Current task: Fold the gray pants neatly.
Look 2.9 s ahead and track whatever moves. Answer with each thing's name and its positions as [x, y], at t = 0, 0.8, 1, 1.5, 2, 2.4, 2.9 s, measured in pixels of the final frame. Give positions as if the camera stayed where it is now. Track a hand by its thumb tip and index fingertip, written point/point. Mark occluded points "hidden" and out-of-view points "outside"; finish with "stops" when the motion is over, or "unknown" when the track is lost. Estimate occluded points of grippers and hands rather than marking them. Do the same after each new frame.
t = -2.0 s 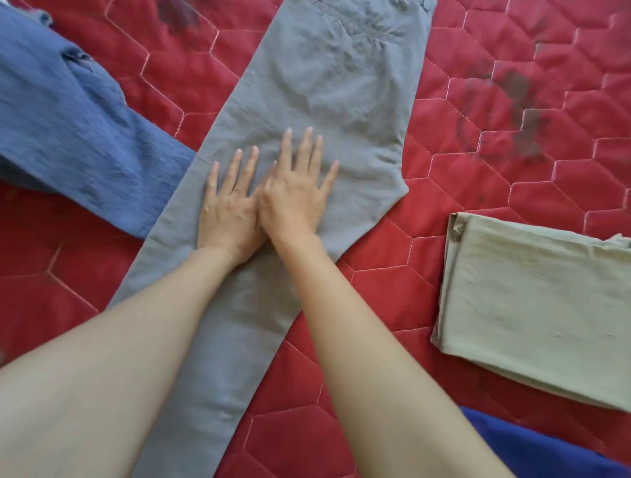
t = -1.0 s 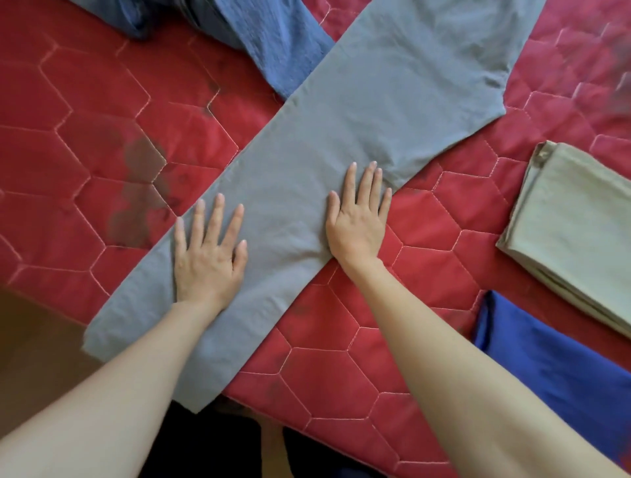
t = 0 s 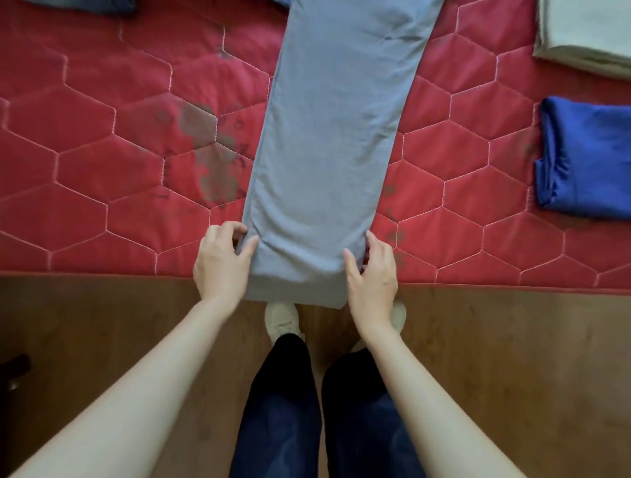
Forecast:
gray pants: [345, 79] [339, 85] [340, 81] [343, 81] [349, 66] [346, 67] [344, 76]
left hand: [255, 234]/[245, 230] [236, 258]/[236, 260] [236, 254]/[229, 249] [286, 208]/[278, 175] [263, 181]/[248, 185] [246, 189]/[241, 196] [246, 212]/[243, 213]
right hand: [347, 252]/[368, 233] [340, 281]/[346, 287] [351, 271]/[363, 259] [339, 232]/[358, 204] [365, 216]/[367, 224] [357, 224]/[363, 228] [361, 241]/[363, 248]

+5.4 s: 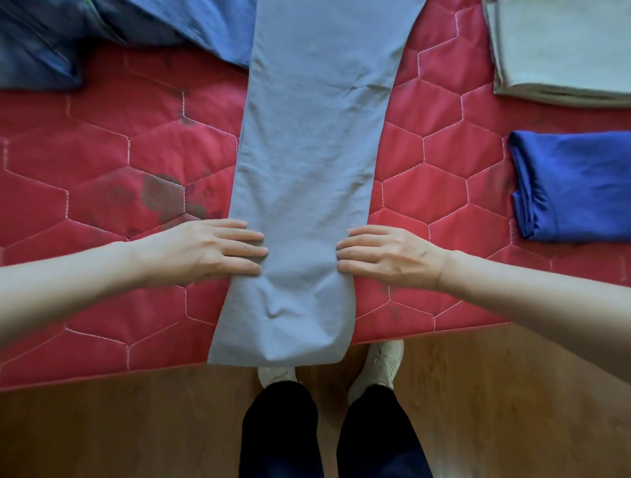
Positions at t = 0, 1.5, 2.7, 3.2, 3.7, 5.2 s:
gray pants: [317, 113] [357, 202] [358, 153] [355, 143] [349, 178] [460, 238]
left hand: [251, 272]/[258, 259] [303, 329]/[305, 323] [335, 212]/[339, 176] [332, 222]/[321, 190] [337, 306]/[330, 270] [333, 460]/[338, 428]
right hand: [351, 249]/[342, 254] [415, 322]/[412, 313] [397, 174]/[396, 173] [349, 196]/[352, 163] [361, 287]/[366, 254] [602, 389]/[610, 394]

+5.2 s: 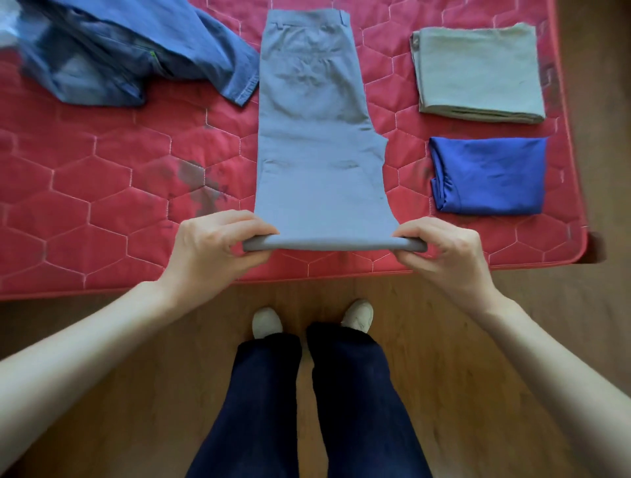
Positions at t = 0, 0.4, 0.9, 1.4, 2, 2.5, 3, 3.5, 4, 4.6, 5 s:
gray pants: [317, 163] [324, 146] [322, 102] [314, 111] [313, 116] [311, 126] [308, 120] [310, 117] [311, 123] stops
left hand: [266, 239]/[271, 235] [278, 208]/[282, 193] [280, 50]/[274, 29] [274, 66]/[264, 47] [268, 55]/[254, 42] [286, 65]/[278, 45] [288, 135]/[283, 116] [306, 171]/[302, 150] [303, 116]/[306, 97] [320, 68]/[332, 47] [311, 72]/[321, 49]
right hand: [399, 243]/[396, 239] [395, 210]/[393, 200] [361, 45]/[362, 33] [342, 43]/[344, 39] [336, 39]/[345, 30] [326, 57]/[334, 44] [331, 119]/[338, 99] [324, 159]/[329, 140] [359, 172]/[376, 155] [350, 179]/[382, 185] [332, 174]/[362, 172]

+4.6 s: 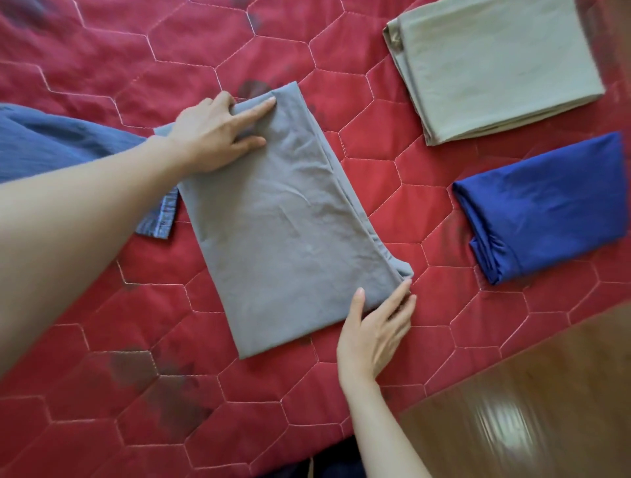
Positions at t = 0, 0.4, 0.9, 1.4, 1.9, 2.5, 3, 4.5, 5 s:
gray pants: [281, 222] [279, 226] [305, 253] [305, 251] [304, 253] [306, 254] [304, 256] [484, 80] [538, 23]
left hand: [264, 135]/[271, 94] [252, 145]/[255, 102] [228, 263]/[189, 230] [289, 287]/[277, 253] [278, 295]/[265, 260] [209, 252]/[176, 224] [237, 288]/[196, 260] [391, 85]/[364, 39] [467, 33]/outside
right hand: [361, 290]/[409, 283] [333, 292]/[376, 275] [391, 219]/[396, 187] [292, 282]/[284, 250] [360, 256]/[359, 222] [380, 193]/[388, 157] [375, 226]/[390, 189] [573, 34]/outside outside

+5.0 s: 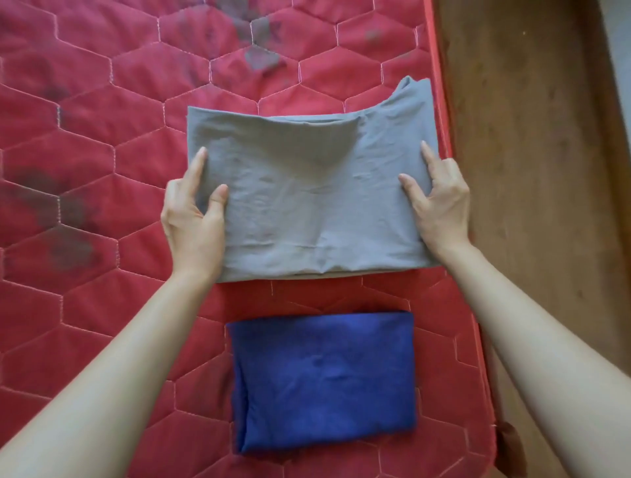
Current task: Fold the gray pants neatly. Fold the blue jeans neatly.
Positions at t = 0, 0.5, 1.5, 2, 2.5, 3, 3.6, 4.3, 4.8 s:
gray pants: [317, 192] [312, 199] [309, 206] [309, 203] [309, 201] [313, 196] stops
left hand: [221, 190]/[198, 148] [218, 192]/[196, 152] [271, 235]/[259, 197] [234, 195]/[226, 153] [251, 232]/[244, 200] [42, 408]/[47, 371] outside outside outside
right hand: [403, 175]/[426, 143] [405, 185]/[426, 160] [375, 214]/[391, 184] [400, 190]/[421, 169] [369, 223]/[379, 194] [168, 373]/[172, 346] outside outside outside

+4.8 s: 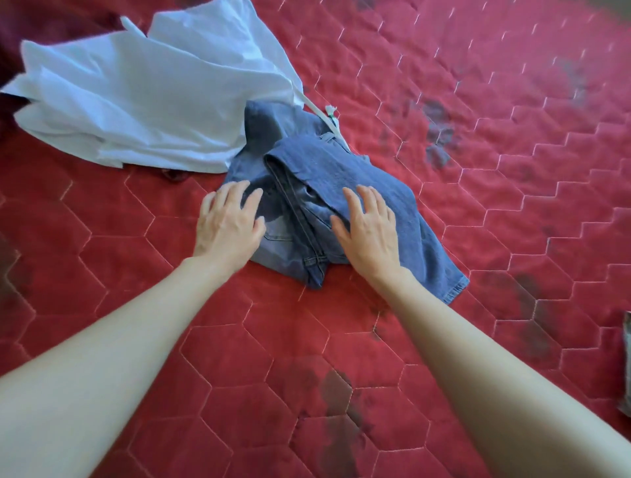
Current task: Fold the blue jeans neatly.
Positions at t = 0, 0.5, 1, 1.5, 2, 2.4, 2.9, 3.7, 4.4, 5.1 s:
blue jeans: [325, 197] [324, 201] [324, 215] [334, 252] [334, 252] [335, 249] [330, 245] [282, 323] [283, 322] [280, 336]
left hand: [255, 219]/[252, 193] [277, 159]/[291, 139] [277, 280]/[291, 281] [256, 418]/[247, 374] [362, 235]/[365, 200] [372, 181]/[374, 164] [339, 157]/[345, 148] [156, 432]/[174, 433] [220, 429]/[231, 410] outside
right hand: [336, 216]/[350, 191] [316, 173]/[320, 161] [345, 305]/[339, 296] [342, 450]/[359, 414] [392, 230]/[420, 214] [391, 252]/[414, 241] [385, 257]/[410, 253] outside [327, 456]/[315, 427] outside

